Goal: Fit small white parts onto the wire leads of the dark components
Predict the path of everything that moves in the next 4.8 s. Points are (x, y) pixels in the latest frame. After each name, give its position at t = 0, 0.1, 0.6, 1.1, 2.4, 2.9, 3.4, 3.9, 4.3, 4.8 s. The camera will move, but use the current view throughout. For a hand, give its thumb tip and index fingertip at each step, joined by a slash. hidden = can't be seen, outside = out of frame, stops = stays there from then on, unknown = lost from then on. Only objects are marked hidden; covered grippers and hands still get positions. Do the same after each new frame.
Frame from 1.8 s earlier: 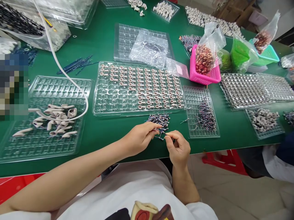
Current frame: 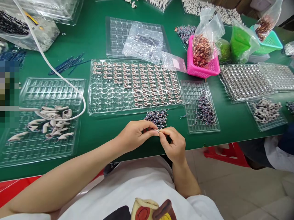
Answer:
white plastic earbud shell: (157, 131) (158, 131) (158, 133) (158, 133) (161, 131) (161, 130) (130, 123) hidden hidden hidden
left hand: (158, 132)/(158, 132) (158, 131)/(159, 131) (158, 132)/(161, 132) (158, 133)/(160, 132) (159, 138)/(161, 129) (156, 132)/(157, 131) (121, 122)/(125, 124) (50, 99)/(49, 95) (108, 79)/(105, 80) (111, 79)/(105, 81)
right hand: (161, 134)/(159, 134) (162, 134)/(159, 133) (162, 135)/(160, 132) (162, 137)/(160, 132) (166, 134)/(165, 135) (166, 133)/(166, 137) (163, 134)/(161, 135) (162, 135)/(160, 137) (162, 136)/(160, 139) (166, 136)/(164, 137)

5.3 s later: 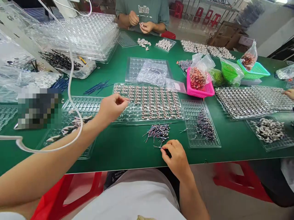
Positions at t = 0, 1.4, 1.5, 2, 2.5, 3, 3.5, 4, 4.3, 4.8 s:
white plastic earbud shell: (128, 100) (158, 142) (158, 142) (159, 142) (158, 142) (155, 133) (154, 136) (156, 134) (157, 134) (157, 136)
dark component with wire leads: (158, 147) (161, 144) (161, 144) (163, 144) (163, 144) (167, 142) stops
left hand: (127, 103)/(125, 105) (160, 142)/(157, 146) (160, 142)/(156, 147) (158, 143)/(157, 147) (157, 142)/(157, 146) (154, 133)/(155, 135) (158, 134)/(161, 133) (159, 131)/(160, 135) (160, 132)/(161, 132) (160, 135)/(163, 136)
right hand: (165, 149)/(163, 150) (164, 147)/(163, 144) (164, 147)/(163, 144) (166, 147)/(165, 148) (168, 146)/(166, 148) (172, 144)/(170, 146) (171, 146)/(169, 146) stops

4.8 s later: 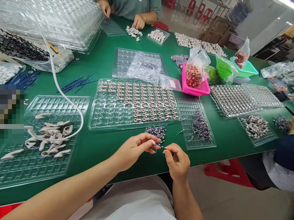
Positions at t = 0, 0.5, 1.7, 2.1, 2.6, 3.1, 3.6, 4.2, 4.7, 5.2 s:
white plastic earbud shell: (153, 142) (153, 142) (156, 145) (157, 146) (157, 148) (158, 148) (159, 150) (158, 150) (160, 148) (160, 148)
left hand: (156, 141)/(159, 141) (156, 141)/(159, 142) (155, 147)/(160, 143) (156, 147)/(160, 144) (156, 149)/(160, 146) (156, 151)/(161, 146) (155, 152)/(161, 148) (155, 151)/(161, 149) (157, 156)/(160, 143) (154, 149)/(156, 150)
right hand: (167, 151)/(166, 152) (166, 151)/(166, 151) (163, 151)/(162, 151) (162, 151)/(161, 150) (161, 151)/(160, 149) (162, 153)/(161, 149) (161, 153)/(161, 151) (161, 153)/(160, 151) (165, 150)/(164, 153) (165, 150)/(164, 154)

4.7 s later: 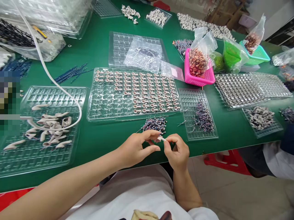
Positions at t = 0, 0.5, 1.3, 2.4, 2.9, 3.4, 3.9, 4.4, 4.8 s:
white plastic earbud shell: (161, 139) (161, 139) hidden hidden hidden (53, 110) stops
white plastic earbud shell: hidden hidden hidden (99, 78) (144, 123) (148, 125) (146, 128) (151, 131) (154, 140)
left hand: (158, 146)/(161, 134) (155, 140)/(157, 141) (47, 110)/(53, 112) (101, 77)/(97, 74) (143, 120)/(145, 114) (148, 123)/(149, 122) (147, 128)/(150, 125) (154, 131)/(152, 133) (156, 139)/(151, 144)
right hand: (165, 141)/(165, 143) (165, 141)/(165, 145) (165, 143)/(163, 142) (163, 144)/(161, 147) (167, 141)/(164, 141) (162, 137)/(161, 138) (163, 137)/(160, 139) (163, 140)/(161, 142) (160, 143)/(158, 144)

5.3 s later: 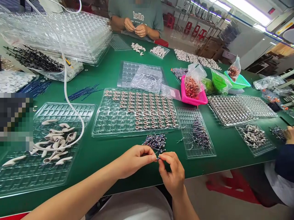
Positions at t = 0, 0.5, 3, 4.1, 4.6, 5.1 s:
white plastic earbud shell: (155, 158) (155, 158) hidden hidden (156, 149) (157, 150)
dark component with wire leads: (158, 158) (158, 159) hidden hidden (162, 154) (163, 153)

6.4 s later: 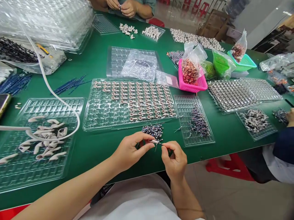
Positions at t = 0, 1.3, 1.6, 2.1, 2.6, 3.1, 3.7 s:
white plastic earbud shell: (155, 142) (155, 145) (155, 145) stops
right hand: (164, 148)/(163, 148) (161, 149)/(158, 145) stops

